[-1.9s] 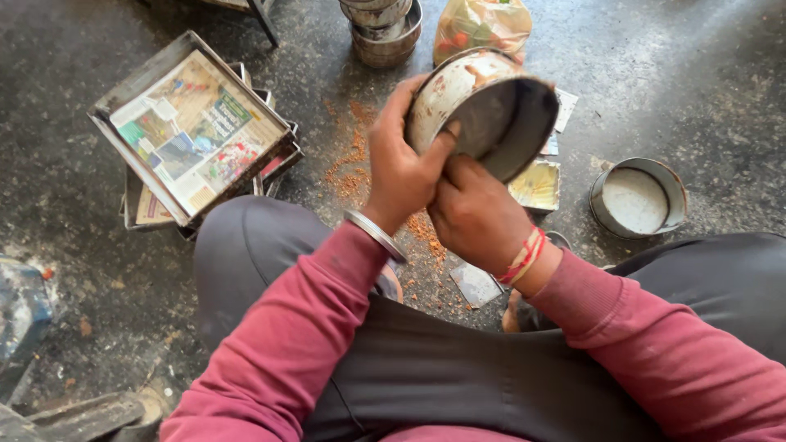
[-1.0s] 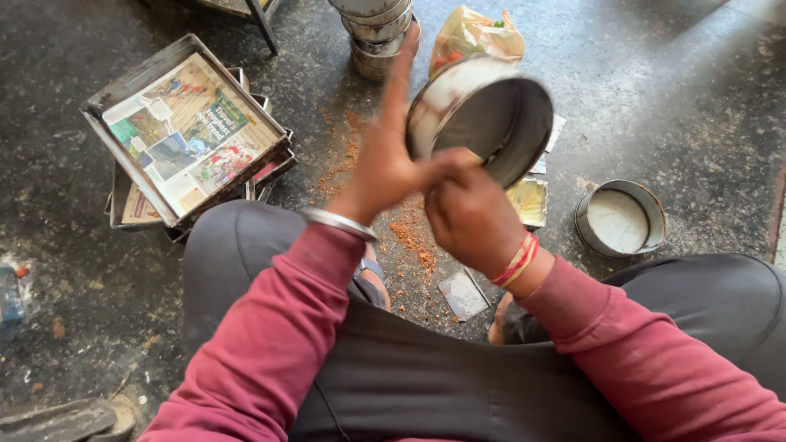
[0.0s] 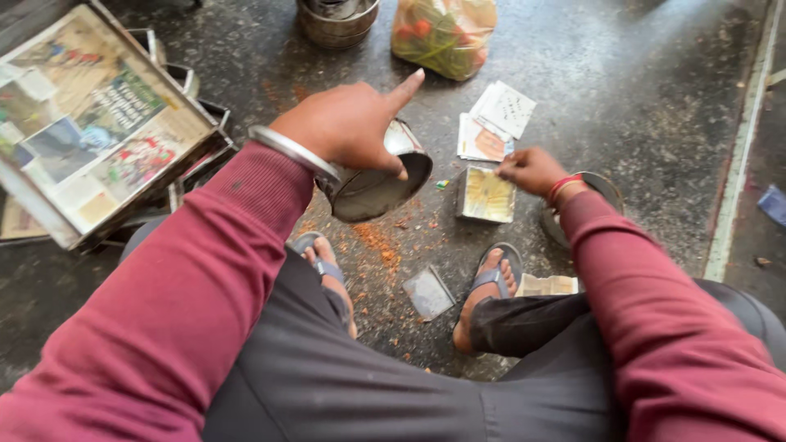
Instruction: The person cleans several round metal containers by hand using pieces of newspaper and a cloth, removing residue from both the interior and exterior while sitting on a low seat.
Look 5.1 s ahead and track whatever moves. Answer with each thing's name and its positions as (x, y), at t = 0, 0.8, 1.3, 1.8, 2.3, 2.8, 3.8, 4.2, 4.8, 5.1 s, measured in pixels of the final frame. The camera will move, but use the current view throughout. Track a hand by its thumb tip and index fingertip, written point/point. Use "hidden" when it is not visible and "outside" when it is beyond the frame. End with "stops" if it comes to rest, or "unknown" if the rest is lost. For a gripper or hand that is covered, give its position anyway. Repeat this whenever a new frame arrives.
small round metal tin with rust patches: (378, 178) (406, 175) (401, 172) (387, 176) (389, 203) (388, 202) (393, 210) (393, 218) (393, 216) (400, 217)
left hand: (395, 176)/(413, 66) (412, 183)/(444, 81) (409, 181)/(442, 81) (396, 184)/(426, 90) (403, 203)/(431, 96) (405, 205)/(427, 99) (410, 214)/(438, 111) (407, 221)/(439, 116) (407, 224)/(443, 123) (413, 227)/(451, 130)
right hand: (500, 171)/(502, 173) (529, 180)/(511, 165) (523, 182)/(505, 165) (531, 148)/(527, 161) (520, 167)/(517, 181) (524, 170)/(518, 169) (508, 164)/(510, 165) (520, 165)/(520, 167) (534, 196)/(539, 197) (524, 201)/(529, 192)

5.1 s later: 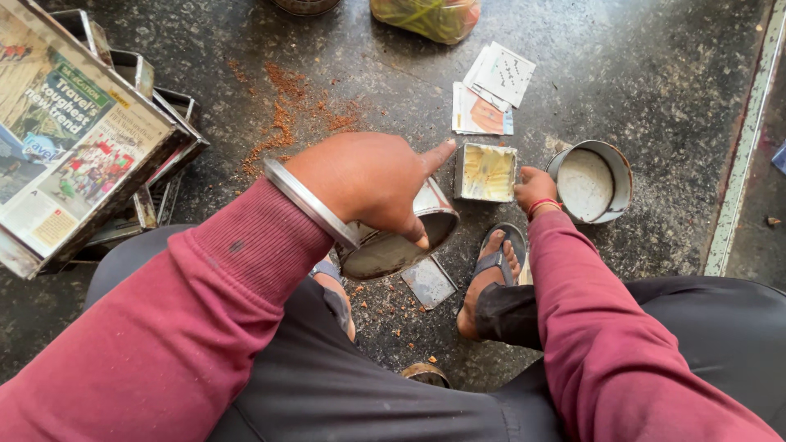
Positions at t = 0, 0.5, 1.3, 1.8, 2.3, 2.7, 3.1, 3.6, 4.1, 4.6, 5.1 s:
small round metal tin with rust patches: (400, 233) (404, 212) (400, 130) (402, 138) (400, 130) (408, 179) (455, 145) (481, 129) (485, 127) (516, 110) (510, 131)
newspaper piece with crossword: (504, 74) (504, 74) (504, 74) (505, 70) (491, 62) (555, 27) (609, 81) (513, 155) (554, 184) (584, 152) (585, 179)
left hand: (416, 245)/(448, 133) (419, 221)/(444, 110) (405, 123)/(342, 27) (404, 136)/(342, 35) (415, 130)/(357, 20) (416, 154)/(357, 54) (452, 116)/(411, 91) (457, 90)/(435, 67) (466, 87)/(439, 71) (476, 113)/(404, 10) (484, 115)/(387, 1)
right hand: (514, 183)/(518, 174) (512, 175)/(515, 177) (490, 120)/(491, 88) (503, 105)/(509, 76) (491, 94)/(514, 66) (548, 28)/(587, 5) (590, 102)/(600, 94) (511, 175)/(480, 138) (501, 215)/(493, 157) (670, 106)/(550, 153) (631, 170)/(657, 201)

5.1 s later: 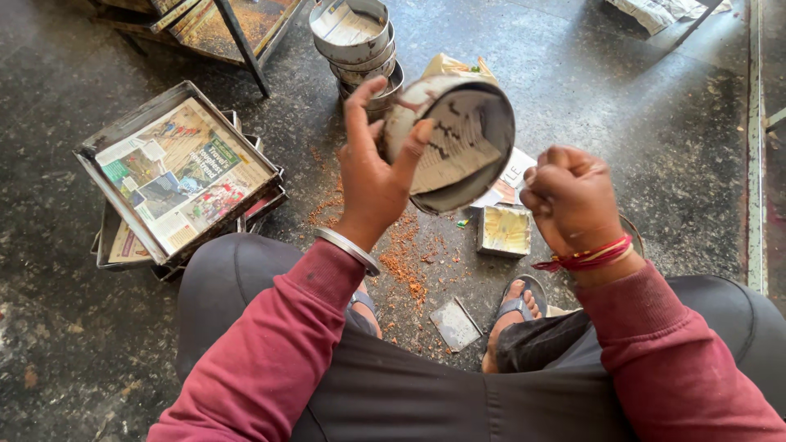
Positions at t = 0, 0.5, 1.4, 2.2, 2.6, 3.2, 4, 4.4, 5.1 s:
small round metal tin with rust patches: (448, 142) (478, 181) (402, 128) (421, 130) (435, 128) (438, 127) (429, 131) (468, 190) (462, 204)
newspaper piece with crossword: (457, 141) (478, 181) (405, 126) (429, 133) (444, 129) (444, 128) (437, 130) (469, 180) (453, 209)
left hand: (425, 128)/(379, 81) (461, 149)/(419, 114) (373, 107)/(315, 74) (407, 121)/(335, 65) (422, 126)/(352, 69) (419, 130)/(350, 72) (414, 127)/(347, 68) (453, 149)/(409, 107) (461, 170)/(417, 107)
right hand: (535, 170)/(552, 187) (537, 160)/(530, 182) (481, 193)/(450, 196) (432, 250)/(418, 184) (436, 249)/(434, 161) (429, 259)/(426, 193) (421, 299)/(413, 248) (453, 229)/(443, 200) (488, 206)/(470, 186)

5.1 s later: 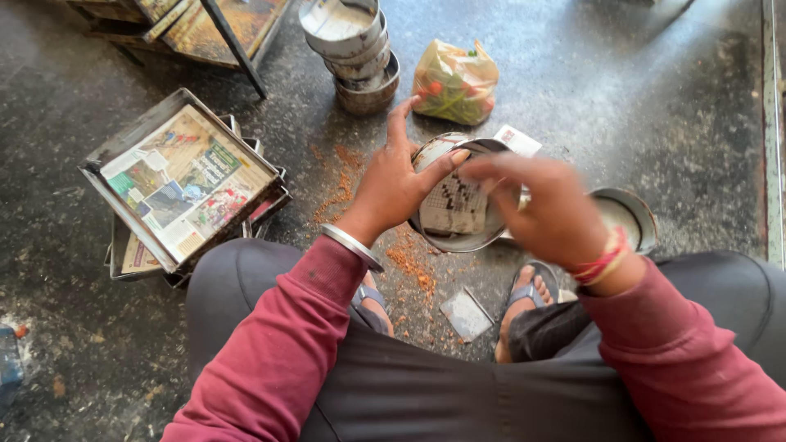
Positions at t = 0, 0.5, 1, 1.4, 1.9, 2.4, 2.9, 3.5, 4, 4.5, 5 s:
small round metal tin with rust patches: (461, 193) (400, 213) (327, 22) (335, 10) stops
wide round grey metal tin: (620, 221) (620, 221) (620, 221) (620, 221) (620, 221) (587, 221) (592, 156) (595, 200) (324, 83) (368, 74) hidden
newspaper piece with crossword: (452, 199) (400, 214) (328, 18) (336, 13) stops
flat metal scraper: (467, 313) (467, 313) (467, 313) (467, 313) (467, 313) (467, 313) (467, 313) (467, 313) (467, 313) (467, 313) (429, 288)
left hand: (458, 158)/(411, 95) (416, 150)/(371, 118) (408, 195)/(393, 191) (400, 181)/(392, 174) (433, 248)/(443, 215) (437, 250)/(444, 217) (437, 246)/(439, 216) (430, 234)/(434, 203) (314, 90)/(266, 85) (307, 76)/(299, 66) unknown
right hand: (487, 194)/(468, 174) (436, 193)/(426, 197) (362, 29)/(362, 37) (417, 157)/(419, 160) (504, 226)/(501, 229) (538, 253)/(557, 236) (641, 186)/(618, 176) (618, 184)/(604, 183) (351, 146)/(351, 145) (447, 223)/(453, 214) (433, 311)/(451, 279)

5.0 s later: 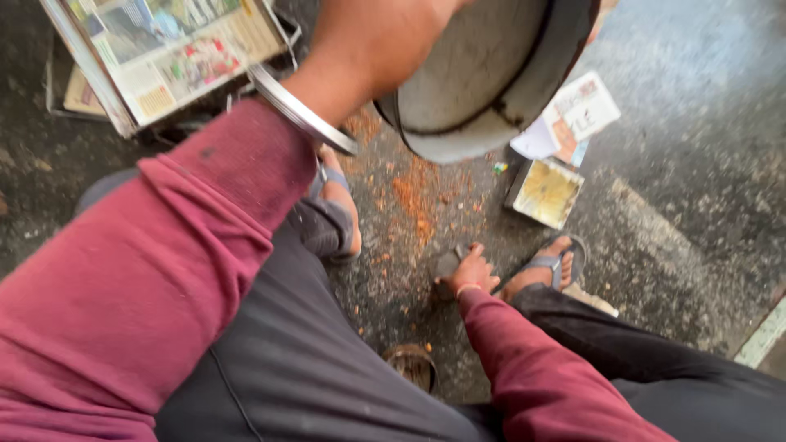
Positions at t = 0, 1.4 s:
flat metal scraper: (450, 265) outside
right hand: (441, 280)/(471, 252) (570, 200)/(638, 168)

